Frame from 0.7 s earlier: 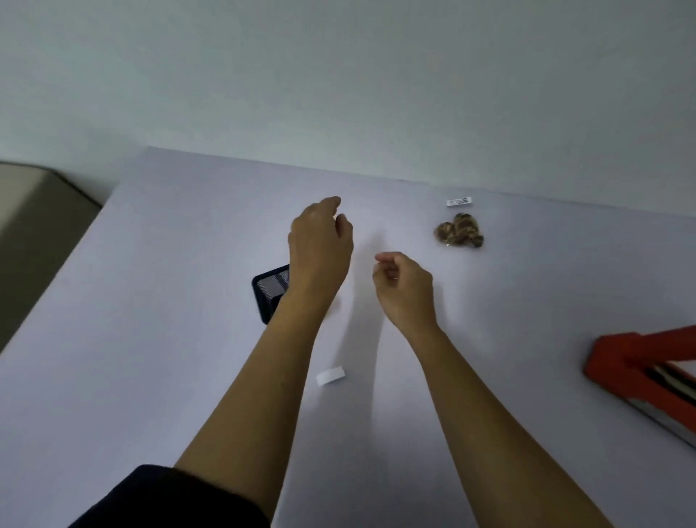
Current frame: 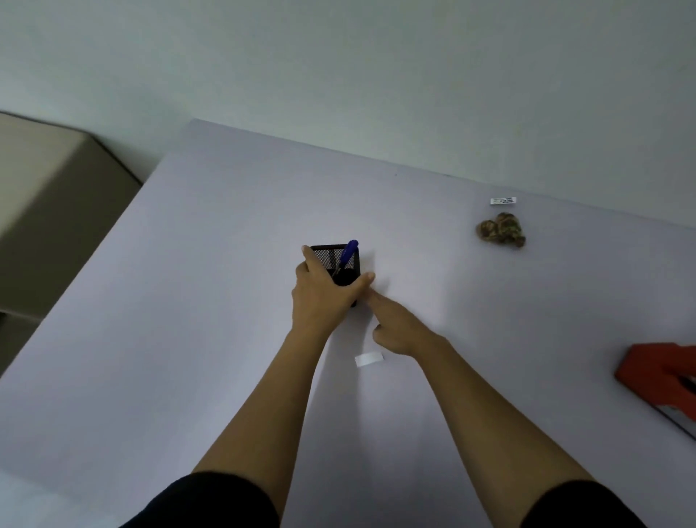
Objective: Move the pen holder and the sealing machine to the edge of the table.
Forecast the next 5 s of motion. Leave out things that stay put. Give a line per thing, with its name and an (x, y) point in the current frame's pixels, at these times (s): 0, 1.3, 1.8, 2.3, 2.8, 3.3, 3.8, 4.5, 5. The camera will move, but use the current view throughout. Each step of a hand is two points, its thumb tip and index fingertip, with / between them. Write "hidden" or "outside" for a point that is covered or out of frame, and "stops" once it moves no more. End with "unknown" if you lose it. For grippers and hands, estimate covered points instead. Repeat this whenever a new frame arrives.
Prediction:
black mesh pen holder with blue pen: (338, 272) (458, 168) (448, 171) stops
small white paper strip: (369, 358) (369, 358) (369, 358) (379, 357) (226, 464) (187, 516) outside outside outside
left hand: (372, 272)/(316, 254) (490, 158)/(437, 131) (371, 327)/(374, 316) (370, 367)/(370, 360) (229, 436)/(235, 427) outside outside outside/(171, 526) outside
right hand: (376, 324)/(354, 277) (454, 282)/(468, 257) (414, 351)/(425, 326) (404, 366)/(418, 335) (286, 426)/(296, 380) outside (223, 506)/(239, 476) (226, 500)/(236, 474) outside

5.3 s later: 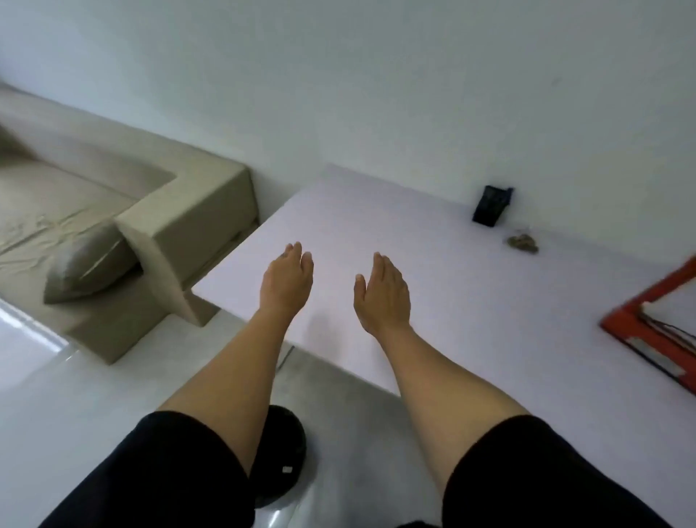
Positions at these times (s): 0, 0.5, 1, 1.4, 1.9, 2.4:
red sealing machine: (658, 332) (658, 332) (658, 332) (668, 349) (652, 295) (648, 269)
left hand: (312, 249)/(310, 257) (600, 272)/(588, 262) (655, 291)/(650, 285) (664, 301)/(658, 300) (656, 259)/(619, 266) (660, 233)/(621, 246)
right hand: (372, 273)/(391, 251) (659, 313)/outside outside outside outside (695, 297)/outside

